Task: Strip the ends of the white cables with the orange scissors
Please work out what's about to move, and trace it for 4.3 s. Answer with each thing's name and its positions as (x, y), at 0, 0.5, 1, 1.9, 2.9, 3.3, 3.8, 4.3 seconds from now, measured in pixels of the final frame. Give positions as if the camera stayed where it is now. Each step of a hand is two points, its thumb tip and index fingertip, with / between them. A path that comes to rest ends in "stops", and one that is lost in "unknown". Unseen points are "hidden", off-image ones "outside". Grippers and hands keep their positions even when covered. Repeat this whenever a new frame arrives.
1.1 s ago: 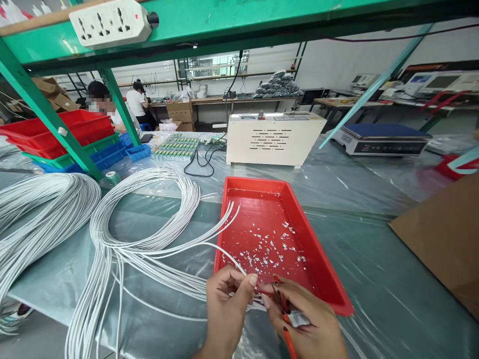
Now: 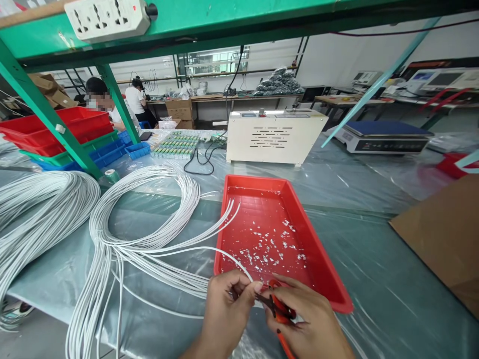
orange-handled scissors: (278, 314) (282, 311) (298, 289) (294, 312) (304, 302) (308, 303) (306, 301) (303, 266)
white cable: (217, 249) (216, 251) (216, 245) (217, 248) (207, 269) (208, 270) (208, 272) (204, 278)
left hand: (260, 282)/(260, 303) (258, 284)/(265, 309) (252, 275)/(269, 290) (255, 271)/(264, 275) (258, 284)/(272, 277) (260, 286)/(272, 280) (265, 289)/(275, 285) (264, 280)/(268, 314)
right hand: (277, 307)/(274, 319) (282, 310)/(282, 320) (282, 273)/(281, 276) (265, 299)/(260, 290) (274, 284)/(270, 280) (276, 283)/(272, 281) (274, 287)/(279, 287) (297, 263)/(293, 258)

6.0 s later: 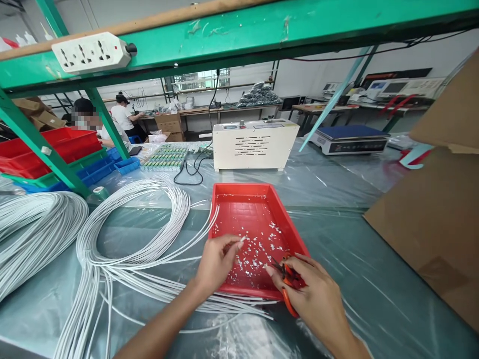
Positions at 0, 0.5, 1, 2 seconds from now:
orange-handled scissors: (288, 279) (273, 295) (272, 298) (271, 304)
white cable: (190, 258) (188, 276) (187, 276) (182, 293)
left hand: (240, 242)/(244, 244) (245, 275)/(257, 282) (251, 280)/(262, 290) (243, 288)/(253, 291)
right hand: (272, 270)/(282, 276) (259, 286)/(279, 302) (256, 287)/(280, 303) (256, 289)/(276, 310)

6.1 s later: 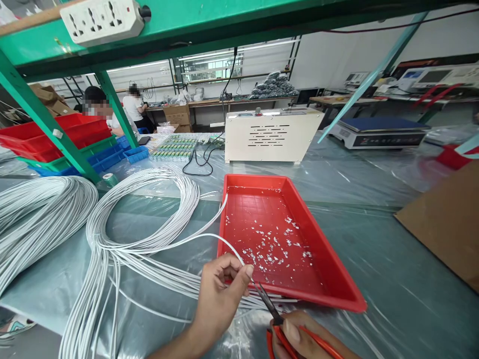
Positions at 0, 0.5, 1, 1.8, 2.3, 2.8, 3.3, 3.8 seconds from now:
orange-handled scissors: hidden hidden hidden (286, 314) (289, 314) (286, 311) (298, 299) (294, 304)
white cable: (213, 235) (213, 237) (212, 237) (214, 245) (215, 248) (215, 251) stops
left hand: (252, 265)/(246, 280) (255, 268)/(249, 283) (254, 263)/(253, 283) (265, 279)/(266, 297) (269, 283)/(268, 303) (267, 286)/(266, 304) (270, 285)/(282, 288) (266, 281)/(280, 289)

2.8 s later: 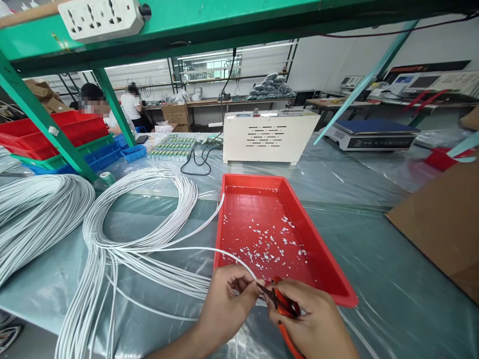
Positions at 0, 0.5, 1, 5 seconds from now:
orange-handled scissors: (282, 307) (294, 295) (290, 299) hidden
white cable: (213, 249) (214, 250) (214, 253) (209, 236)
left hand: (264, 282)/(263, 300) (267, 281)/(278, 284) (263, 278)/(276, 285) (245, 258)/(260, 265)
right hand: (276, 306)/(284, 318) (266, 295)/(279, 306) (259, 298)/(275, 313) unknown

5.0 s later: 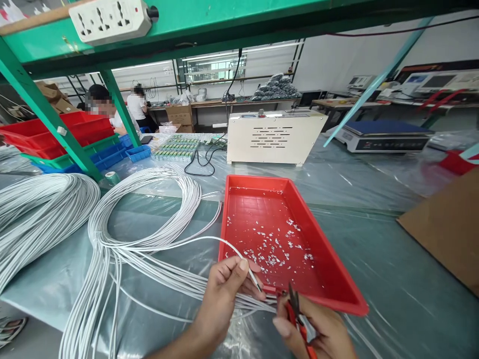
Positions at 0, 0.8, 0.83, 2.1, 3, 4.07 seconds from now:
orange-handled scissors: hidden (294, 317) (294, 317) (305, 313) (310, 317) hidden
white cable: (213, 237) (217, 252) (217, 252) (218, 246) (220, 254) (211, 237)
left hand: (250, 261)/(265, 268) (262, 275)/(276, 287) (262, 276)/(276, 288) (256, 266)/(270, 274) (266, 276)/(273, 286) (253, 268)/(258, 278)

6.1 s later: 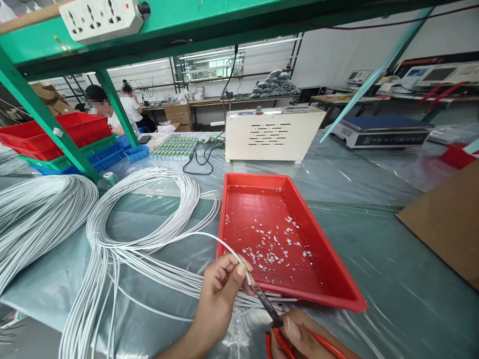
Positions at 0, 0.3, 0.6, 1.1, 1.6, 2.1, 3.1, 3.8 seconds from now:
orange-handled scissors: hidden hidden hidden (272, 320) (303, 316) (296, 314) (284, 312) (301, 308)
white cable: (208, 234) (208, 234) (208, 235) (209, 236) (209, 239) (211, 253) (210, 265) (211, 256)
left hand: (248, 262)/(255, 276) (247, 263)/(255, 279) (248, 264)/(256, 274) (245, 261)/(252, 267) (253, 269)/(261, 273) (260, 279)/(266, 277) (264, 284)/(268, 289) (261, 277)/(259, 288)

